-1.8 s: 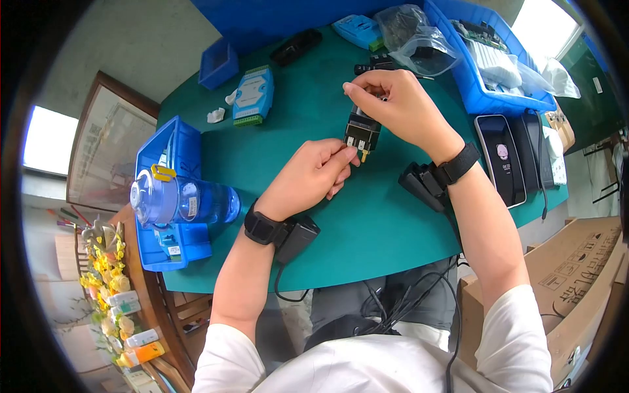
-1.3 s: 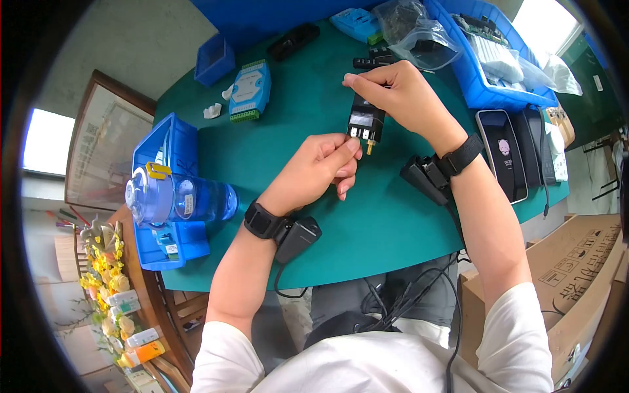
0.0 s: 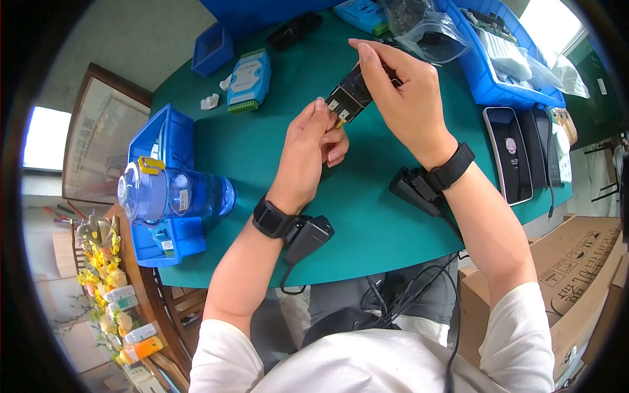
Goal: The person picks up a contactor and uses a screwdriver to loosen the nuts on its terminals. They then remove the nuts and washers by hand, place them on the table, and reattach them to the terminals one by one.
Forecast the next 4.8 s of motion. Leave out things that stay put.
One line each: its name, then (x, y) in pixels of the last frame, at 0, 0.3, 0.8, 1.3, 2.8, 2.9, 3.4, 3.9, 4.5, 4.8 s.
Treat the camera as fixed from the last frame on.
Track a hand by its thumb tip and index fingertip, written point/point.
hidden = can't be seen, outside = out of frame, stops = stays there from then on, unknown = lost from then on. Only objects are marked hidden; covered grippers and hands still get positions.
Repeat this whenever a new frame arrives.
black contactor with brass terminals: (351, 94) (351, 94) (353, 91) (351, 95) (356, 94) (355, 94) (354, 97) (356, 83) (351, 106) (350, 92)
small silver terminal nut: hidden hidden hidden hidden (337, 112) (336, 113) (336, 119) (329, 95) (329, 137) (323, 108)
left hand: (322, 99)/(330, 123) (323, 99)/(331, 124) (318, 92)/(330, 121) (325, 98)/(329, 127) (335, 118)/(343, 134) (335, 117)/(342, 134) (329, 118)/(336, 136) (330, 98)/(345, 124) (345, 136)/(344, 147) (312, 99)/(331, 136)
right hand: (362, 53)/(357, 49) (363, 53)/(355, 42) (366, 50)/(353, 52) (362, 59)/(367, 81) (365, 53)/(361, 66) (365, 54)/(360, 64) (365, 55)/(353, 56) (377, 49)/(364, 56) (357, 61)/(334, 73) (366, 52)/(350, 64)

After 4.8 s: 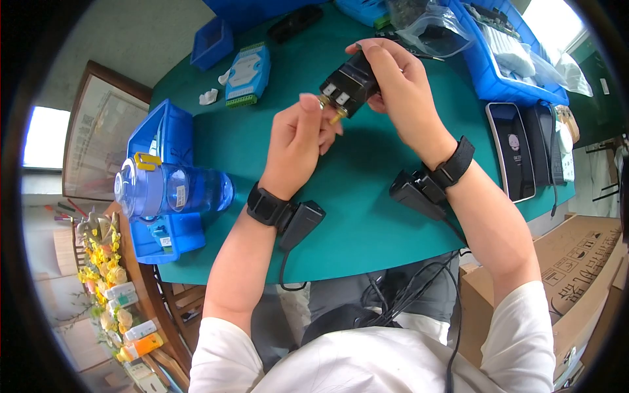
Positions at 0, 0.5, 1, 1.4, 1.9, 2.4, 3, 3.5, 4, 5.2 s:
black contactor with brass terminals: (350, 84) (343, 87) (336, 88) (326, 76) (311, 82) (313, 99) (330, 102) (330, 99) (323, 102) (327, 89)
small silver terminal nut: (322, 101) (312, 92) (301, 83) (292, 75) (282, 60) (316, 61) hidden hidden hidden hidden
left hand: (311, 92)/(331, 130) (311, 87)/(322, 114) (299, 85)/(319, 106) (286, 79)/(323, 94) (285, 76)/(318, 77) (294, 76)/(321, 82) (344, 103)/(331, 83) (350, 112)/(330, 80) (345, 115)/(329, 81) (345, 99)/(331, 76)
right hand: (367, 44)/(350, 57) (356, 51)/(359, 57) (350, 58)/(348, 55) (346, 55)/(344, 59) (328, 77)/(334, 54) (345, 52)/(356, 70) (350, 70)/(375, 93) (359, 74)/(380, 98) (351, 82)/(375, 112) (350, 62)/(362, 93)

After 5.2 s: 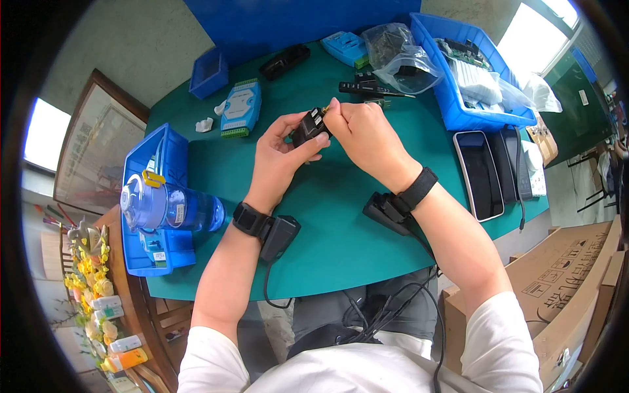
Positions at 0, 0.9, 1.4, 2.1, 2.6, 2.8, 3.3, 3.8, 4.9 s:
black contactor with brass terminals: (310, 128) (309, 127) (313, 132) (312, 133) (320, 134) (319, 136) stops
left hand: (324, 137)/(314, 116) (314, 128)/(306, 115) (323, 135)/(311, 120) (320, 138)/(307, 111) (323, 141)/(309, 117) (318, 141)/(311, 121) (306, 132)/(312, 116) stops
right hand: (328, 105)/(339, 131) (318, 106)/(316, 108) (315, 113)/(315, 111) (308, 134)/(318, 128) (329, 99)/(322, 102) (320, 115)/(315, 113) (323, 118)/(320, 115) (322, 116)/(323, 118) (320, 118)/(326, 120)

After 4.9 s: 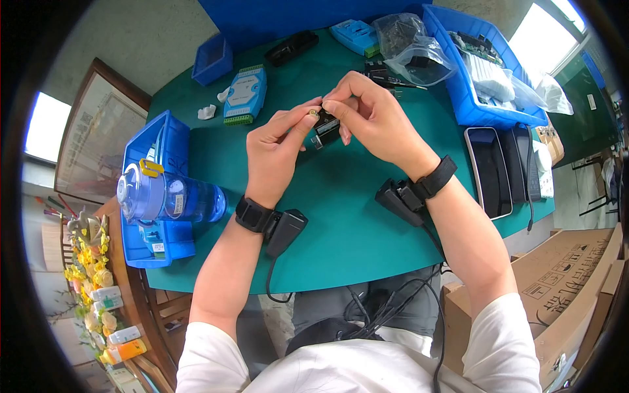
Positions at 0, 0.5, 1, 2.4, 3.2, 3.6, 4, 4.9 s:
black contactor with brass terminals: (325, 129) (325, 126) (322, 126) (319, 122) (319, 123) (317, 124) (313, 125) (305, 118)
left hand: (311, 118)/(317, 107) (306, 116)/(310, 100) (304, 115)/(308, 103) (306, 113)/(318, 104) (305, 113)/(317, 98) (306, 114)/(318, 100) (319, 132)/(323, 106) (321, 126)/(307, 100)
right hand: (329, 106)/(336, 109) (325, 114)/(324, 105) (322, 111)/(317, 102) (389, 57)/(377, 59) (341, 83)/(332, 80) (318, 113)/(308, 101) (313, 115)/(307, 109) (317, 108)/(312, 99)

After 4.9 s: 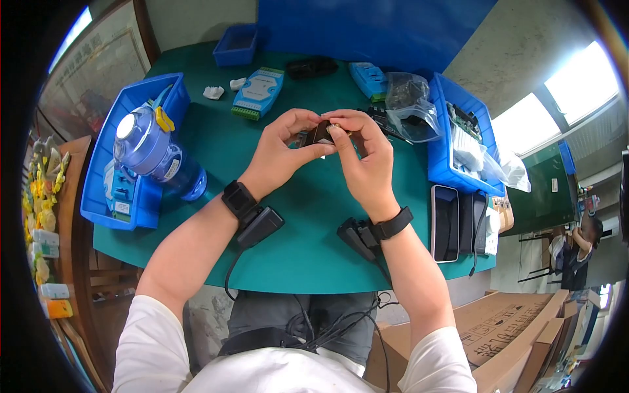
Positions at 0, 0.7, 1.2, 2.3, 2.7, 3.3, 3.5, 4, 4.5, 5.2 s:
left hand: (328, 147)/(323, 121) (327, 144)/(316, 119) (324, 144)/(314, 119) (323, 143)/(315, 121) (324, 147)/(318, 123) (325, 150)/(319, 127) (325, 150)/(320, 127) (330, 161)/(329, 133) (329, 154)/(325, 128) (327, 150)/(321, 128)
right hand: (335, 132)/(334, 123) (339, 125)/(340, 126) (339, 127)/(337, 128) (337, 130)/(338, 128) (342, 135)/(341, 129) (342, 136)/(342, 137) (341, 135)/(343, 138) (346, 129)/(348, 151) (345, 123)/(348, 146) (339, 124)/(341, 146)

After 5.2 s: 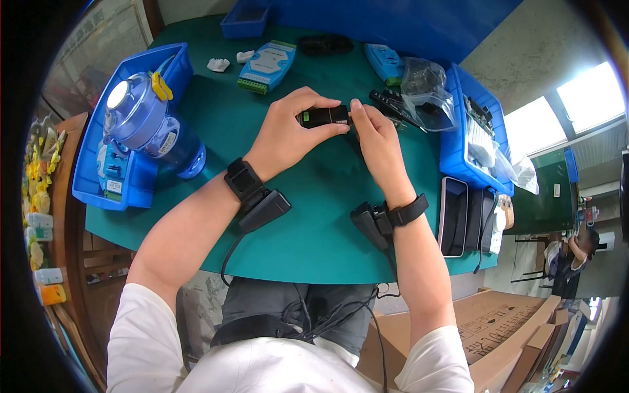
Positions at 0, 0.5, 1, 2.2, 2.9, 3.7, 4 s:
black contactor with brass terminals: (325, 117) (326, 117) (326, 117) (329, 126) (329, 128) (337, 150) (335, 135)
left hand: (340, 130)/(335, 106) (340, 128)/(335, 105) (340, 124)/(339, 104) (342, 148)/(348, 114) (343, 151)/(349, 117) (350, 152)/(357, 130) (345, 127)/(354, 123)
right hand: (355, 104)/(355, 127) (356, 106)/(358, 122) (360, 101)/(354, 123) (356, 119)/(357, 125) (356, 123)/(362, 123) (357, 123)/(357, 126) (370, 108)/(359, 115)

